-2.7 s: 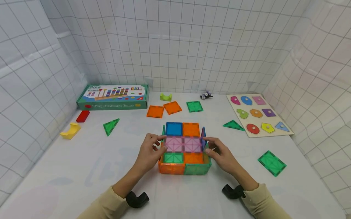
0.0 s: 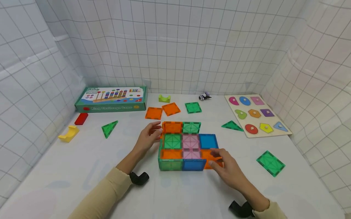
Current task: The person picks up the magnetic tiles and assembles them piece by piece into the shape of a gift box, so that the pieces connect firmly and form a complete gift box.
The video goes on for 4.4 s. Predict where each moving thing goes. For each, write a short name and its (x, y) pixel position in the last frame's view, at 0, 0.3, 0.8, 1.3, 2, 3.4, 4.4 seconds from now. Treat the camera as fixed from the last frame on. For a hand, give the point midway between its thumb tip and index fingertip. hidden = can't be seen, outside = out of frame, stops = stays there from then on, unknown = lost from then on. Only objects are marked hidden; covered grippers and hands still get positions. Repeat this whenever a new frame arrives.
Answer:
green square magnetic tile: (270, 164) (270, 164) (270, 164) (270, 164) (270, 162) (200, 149) (200, 149)
left hand: (156, 125) (155, 138) (156, 142) (156, 143) (158, 143) (164, 142) (163, 143)
right hand: (204, 156) (212, 150) (211, 148) (197, 139) (260, 157) (198, 149) (191, 114)

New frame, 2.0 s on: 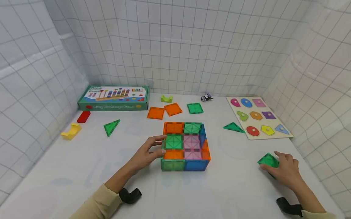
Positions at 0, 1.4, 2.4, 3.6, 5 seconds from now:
green square magnetic tile: (271, 164) (202, 149) stops
green square magnetic tile: (195, 108) (195, 108) (195, 108) (204, 111) (200, 131)
right hand: (261, 158) (199, 150) (192, 115) (202, 115) (201, 128)

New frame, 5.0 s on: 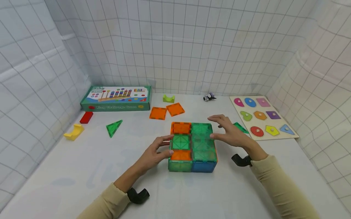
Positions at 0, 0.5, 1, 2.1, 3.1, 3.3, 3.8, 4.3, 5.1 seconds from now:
orange square magnetic tile: (158, 113) (158, 113) (159, 114) (170, 136) (181, 150) stops
orange square magnetic tile: (175, 109) (175, 109) (175, 109) (175, 109) (175, 109) (176, 109) (170, 110) (177, 123) (182, 129)
left hand: (168, 143) (165, 132) (155, 114) (163, 136) (163, 110) (166, 109) (161, 111) (165, 123) (167, 126)
right hand: (203, 129) (205, 139) stops

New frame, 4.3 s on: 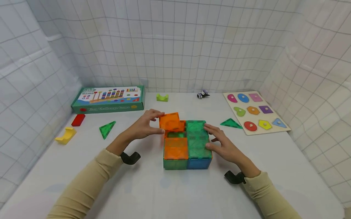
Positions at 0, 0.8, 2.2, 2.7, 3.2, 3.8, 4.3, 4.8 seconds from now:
orange square magnetic tile: (170, 122) (176, 127) stops
green triangular magnetic tile: (106, 129) (106, 129) (154, 123) (182, 133) (177, 133) stops
left hand: (159, 122) (161, 125) (145, 124) (174, 133) (172, 132) (162, 137) stops
right hand: (200, 137) (200, 137) (199, 136) (200, 136) (199, 136) (201, 135) (225, 119) (225, 123)

